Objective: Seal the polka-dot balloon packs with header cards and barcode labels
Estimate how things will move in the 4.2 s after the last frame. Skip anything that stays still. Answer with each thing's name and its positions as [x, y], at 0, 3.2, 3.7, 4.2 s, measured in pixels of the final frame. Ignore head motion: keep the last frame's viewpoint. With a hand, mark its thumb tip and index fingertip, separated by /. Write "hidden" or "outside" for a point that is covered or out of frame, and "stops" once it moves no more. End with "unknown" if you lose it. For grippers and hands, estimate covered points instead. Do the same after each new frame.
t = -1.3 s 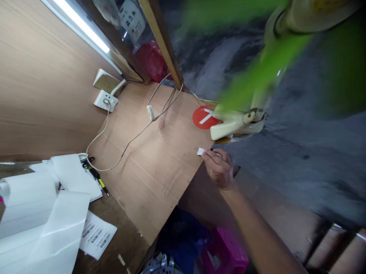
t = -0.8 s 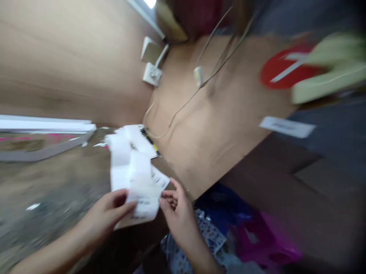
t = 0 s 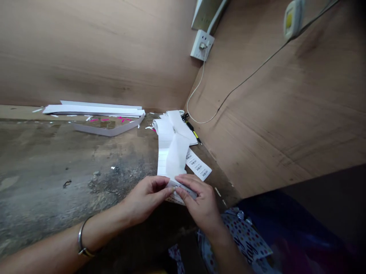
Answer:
long white barcode label strip: [173, 164] [180, 174] [177, 171] [180, 169]

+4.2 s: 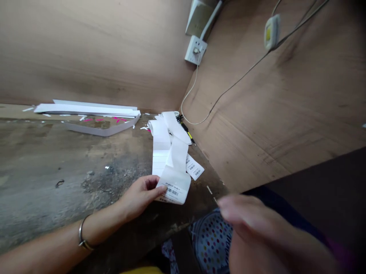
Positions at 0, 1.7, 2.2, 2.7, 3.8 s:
long white barcode label strip: [172, 167] hidden hidden [174, 162] [160, 163]
white barcode label: hidden [251, 162] [334, 144] [342, 147] [342, 147]

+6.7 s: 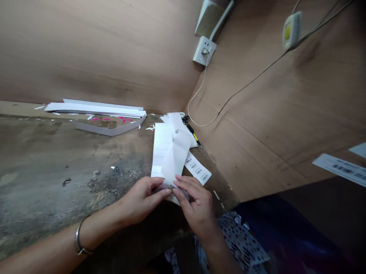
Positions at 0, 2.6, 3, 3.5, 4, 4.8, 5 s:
long white barcode label strip: [169, 164] [165, 171] [164, 168] [166, 171] [169, 170] [168, 171] [167, 167]
white barcode label: hidden hidden [171, 195] [268, 197] [239, 201] [242, 208] [242, 208]
left hand: [174, 191]/[173, 197] [171, 195]/[170, 201] [169, 196]/[170, 204] [172, 196]/[171, 198] [171, 196]/[169, 194] [171, 193]/[172, 195] [169, 193]/[169, 198]
right hand: [177, 189]/[174, 182] [174, 193]/[170, 185] [173, 191]/[169, 192] [261, 197]/[258, 194] [242, 210]/[240, 202] [180, 192]/[182, 180] [172, 195]/[170, 185]

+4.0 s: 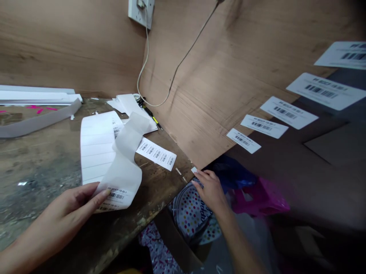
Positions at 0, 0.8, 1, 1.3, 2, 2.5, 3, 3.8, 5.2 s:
long white barcode label strip: [112, 164] [104, 166] [103, 162] [101, 164] [107, 162] [108, 163] [101, 163] [101, 162] [90, 163]
white barcode label: hidden hidden hidden [104, 196] [186, 174] [179, 184] stops
white barcode label: hidden hidden hidden hidden hidden hidden hidden [175, 159] [164, 199]
left hand: [114, 194]/[120, 190] [109, 192]/[116, 192] [107, 193]/[112, 196] [108, 194]/[114, 200] [112, 192]/[117, 191] [114, 190]/[120, 186] [105, 190]/[113, 189] [105, 193]/[115, 191] [100, 193]/[105, 202]
right hand: [197, 178]/[196, 171] [124, 186]/[125, 171] [114, 193]/[109, 182] [119, 184]/[113, 183] [189, 180]/[185, 177] [165, 180]/[170, 164] [129, 180]/[131, 167] [182, 161]/[180, 157] [110, 192]/[102, 185]

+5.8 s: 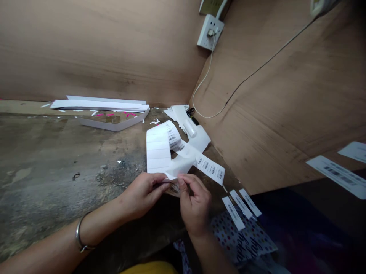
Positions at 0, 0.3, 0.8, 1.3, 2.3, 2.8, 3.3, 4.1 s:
long white barcode label strip: [166, 158] [167, 159] [167, 158] [170, 160] [166, 158] [163, 159] [167, 161] [160, 144]
white barcode label: [176, 183] [177, 185] [246, 196] [225, 223] [224, 217] stops
white barcode label: hidden hidden hidden hidden hidden [231, 176] [205, 213] [210, 218]
left hand: [171, 185]/[168, 195] [171, 186]/[171, 195] [170, 179]/[169, 185] [170, 177]/[167, 186] [173, 184]/[171, 194] [169, 181]/[172, 185] [168, 178]/[166, 184] [179, 172]/[167, 180]
right hand: [181, 181]/[176, 178] [185, 183]/[180, 180] [241, 196]/[241, 193] [234, 219]/[230, 210] [176, 186]/[172, 177] [230, 177]/[227, 174] [206, 231]/[204, 216] [178, 172]/[179, 177]

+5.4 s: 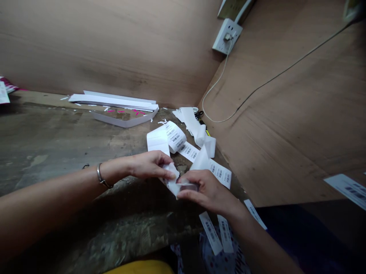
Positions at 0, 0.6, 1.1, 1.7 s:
long white barcode label strip: [164, 148] [162, 148] [172, 136] [177, 113]
torn white backing paper: [200, 161] [200, 167] [207, 160] [227, 153]
left hand: [176, 180]/[172, 179] [170, 171]/[171, 170] [171, 157]/[176, 142] [192, 163]/[191, 130]
right hand: [179, 193]/[179, 190] [197, 168]/[201, 174] [202, 162]/[205, 161] [252, 137]/[245, 130]

